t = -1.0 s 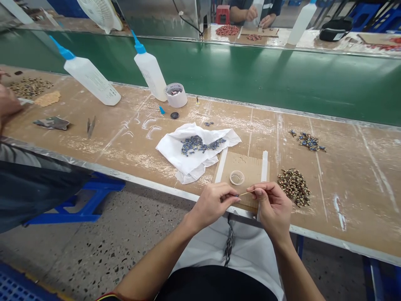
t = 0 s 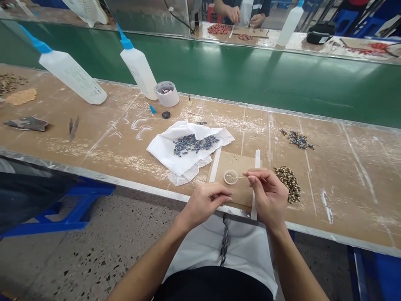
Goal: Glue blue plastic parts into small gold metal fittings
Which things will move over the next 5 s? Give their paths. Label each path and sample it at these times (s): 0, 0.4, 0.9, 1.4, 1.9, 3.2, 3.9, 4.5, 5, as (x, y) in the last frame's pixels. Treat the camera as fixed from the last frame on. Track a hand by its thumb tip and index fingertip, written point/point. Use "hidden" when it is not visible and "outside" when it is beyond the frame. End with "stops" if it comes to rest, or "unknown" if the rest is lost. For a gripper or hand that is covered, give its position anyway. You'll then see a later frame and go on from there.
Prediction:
thin wooden glue stick: (241, 176) (232, 177) stops
small blue plastic part: (231, 197) (230, 196) (230, 198) (230, 196) (243, 201) (245, 208) (239, 218) (244, 226) (243, 219)
small gold metal fitting: hidden hidden (285, 195) (305, 183) (281, 193) (248, 208) (243, 220) (248, 225) (248, 221)
left hand: (230, 197)/(233, 198) (228, 197)/(232, 197) (229, 198)/(233, 199) (229, 196)/(232, 196) (242, 204)/(245, 201) (237, 206)/(241, 215) (239, 219)/(238, 222) (244, 221)/(241, 232) (241, 219)/(241, 228)
right hand: (250, 177)/(248, 179) (270, 183)/(266, 176) (287, 198)/(287, 197) (310, 185)/(305, 182) (282, 197)/(280, 190) (252, 212)/(255, 225) (246, 224)/(243, 207) (248, 230)/(247, 228) (249, 226)/(248, 225)

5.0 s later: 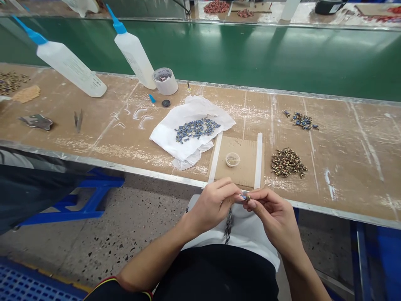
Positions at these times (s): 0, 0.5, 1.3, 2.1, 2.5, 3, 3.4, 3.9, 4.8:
small blue plastic part: (243, 196) (242, 202) (248, 202) (246, 199) (244, 204) (242, 201) (245, 205) (247, 199) hidden
small gold metal fitting: (247, 197) (245, 203) (251, 204) (249, 201) (247, 205) (246, 205) (249, 207) (251, 200) hidden
left hand: (241, 195)/(242, 204) (238, 199)/(239, 210) (248, 201)/(244, 214) (242, 202)/(244, 212) (239, 203)/(241, 214) (241, 204)/(236, 216) (246, 204)/(237, 218) (235, 192)/(233, 203) (185, 130)/(188, 132)
right hand: (249, 202)/(248, 201) (247, 205)/(251, 215) (253, 206)/(251, 206) (250, 206)/(255, 216) (247, 205)/(253, 216) (250, 208)/(246, 196) (250, 208)/(248, 208) (256, 201)/(253, 200) (318, 159)/(316, 158)

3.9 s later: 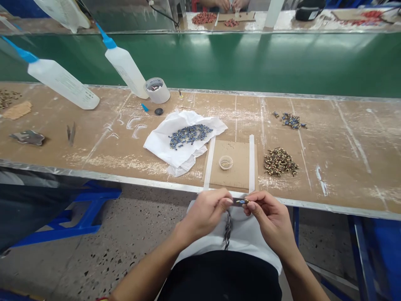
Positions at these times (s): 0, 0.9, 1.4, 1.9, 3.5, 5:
small blue plastic part: hidden hidden hidden hidden (201, 173) (220, 183)
left hand: (229, 195)/(228, 206) (179, 137)/(182, 139) (178, 147)/(181, 146) (174, 141)/(177, 142) (204, 177)/(207, 174) (222, 185)/(222, 187)
right hand: (250, 202)/(248, 202) (308, 157)/(307, 156) unknown

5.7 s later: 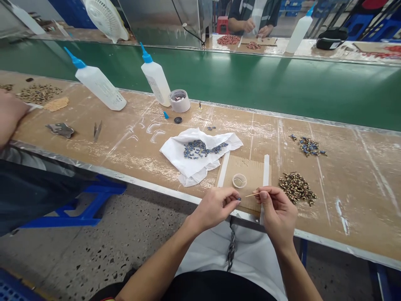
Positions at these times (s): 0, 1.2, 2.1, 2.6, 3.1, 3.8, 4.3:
thin wooden glue stick: (253, 195) (242, 179) (248, 196) (246, 196) (241, 181) stops
small blue plastic part: (239, 198) (238, 200) (239, 199) (238, 198) (237, 198) (237, 197) (250, 206)
small gold metal fitting: hidden hidden hidden hidden hidden (308, 196) (270, 209)
left hand: (239, 203)/(240, 204) (237, 203)/(238, 204) (239, 203)/(240, 203) (238, 203)/(240, 203) (236, 200)/(237, 201) (237, 200)/(238, 201) (249, 209)/(251, 208)
right hand: (260, 193)/(258, 192) (249, 179)/(244, 181) (257, 194)/(254, 194) (254, 196)/(252, 194) (262, 180)/(259, 171) (313, 201)/(306, 198) (273, 214)/(272, 209)

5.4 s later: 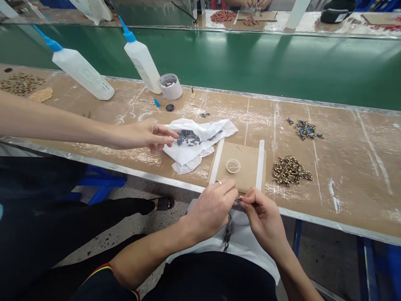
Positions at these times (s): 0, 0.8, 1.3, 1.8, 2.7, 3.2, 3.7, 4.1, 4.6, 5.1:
small blue plastic part: (238, 198) (240, 201) (243, 204) (242, 210) (244, 213) (244, 212) (244, 217) (252, 200) hidden hidden
small gold metal fitting: (241, 199) (243, 203) (246, 205) (245, 212) (248, 214) (247, 213) (247, 216) (255, 201) hidden hidden
left hand: (231, 197)/(232, 208) (238, 200)/(237, 206) (242, 204)/(237, 209) (237, 207)/(235, 219) (246, 215)/(239, 231) (240, 215)/(234, 225) (236, 219)/(231, 227) (232, 198)/(231, 205) (188, 139)/(190, 139) (189, 149)/(190, 150)
right hand: (242, 201)/(244, 211) (248, 207)/(246, 198) (248, 207)/(248, 212) (245, 213)/(252, 223) (248, 215)/(247, 216) (249, 216)/(249, 214) (248, 217)/(251, 227) (264, 199)/(263, 204) (318, 142)/(320, 141) (331, 178)/(328, 175)

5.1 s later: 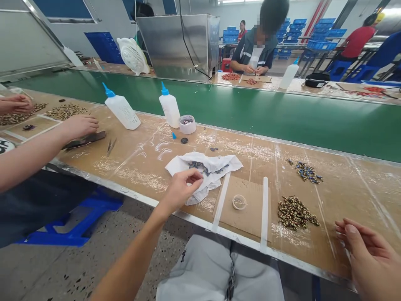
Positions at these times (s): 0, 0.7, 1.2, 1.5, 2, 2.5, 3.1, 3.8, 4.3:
thin wooden glue stick: (240, 202) (241, 202) (239, 199) (240, 201) (254, 210) (246, 213) (249, 201) (241, 201) (241, 201)
small blue plastic part: (201, 177) (227, 210) (232, 211) (236, 217) (238, 215) (239, 215) (237, 215) (237, 213) (237, 217)
small gold metal fitting: hidden hidden hidden hidden hidden hidden hidden (306, 224) (320, 226)
left hand: (203, 180)/(203, 181) (225, 210)/(232, 211) (231, 217)/(235, 211) (235, 218)/(237, 220) (237, 218)/(240, 220) (238, 218)/(241, 220) (235, 217)/(239, 218) (236, 215)/(238, 217) (238, 219)/(240, 220)
right hand: (343, 225)/(340, 221) (246, 204)/(243, 206) (241, 195)/(239, 198) (241, 200)/(241, 205) (264, 207)/(261, 208) (254, 212)/(252, 211) (255, 202)/(253, 202) (311, 227)/(308, 224) (321, 232)/(318, 228)

